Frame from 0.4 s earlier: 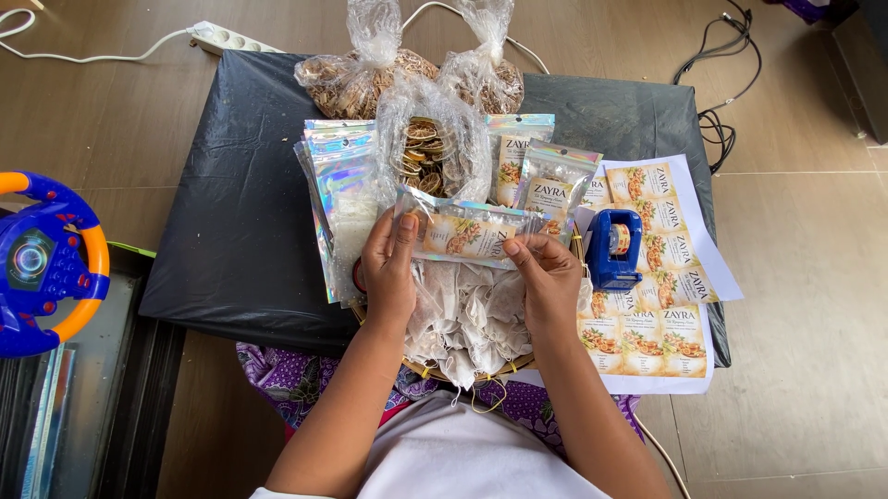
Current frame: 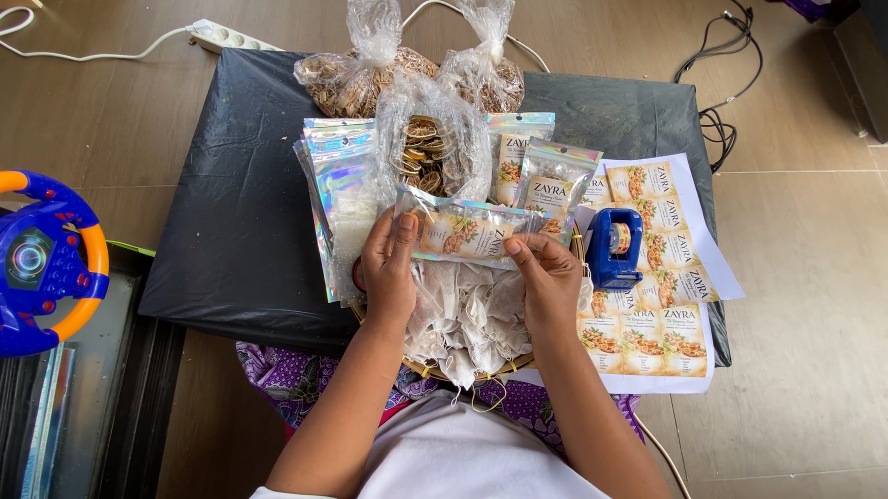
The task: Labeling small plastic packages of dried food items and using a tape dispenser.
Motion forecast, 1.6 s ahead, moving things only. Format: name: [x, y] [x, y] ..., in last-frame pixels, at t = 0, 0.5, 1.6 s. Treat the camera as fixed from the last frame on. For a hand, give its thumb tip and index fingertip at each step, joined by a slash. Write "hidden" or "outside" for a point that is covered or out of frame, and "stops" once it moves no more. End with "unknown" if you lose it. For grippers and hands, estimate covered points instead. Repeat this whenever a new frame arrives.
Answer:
holographic pouch with ZAYRA label: [468, 230] [466, 228] [502, 232]
left hand: [411, 217]/[413, 203] [412, 216]/[413, 201] [446, 231]/[449, 229]
right hand: [505, 237]/[508, 237] [493, 247]/[509, 237] [540, 238]/[589, 207]

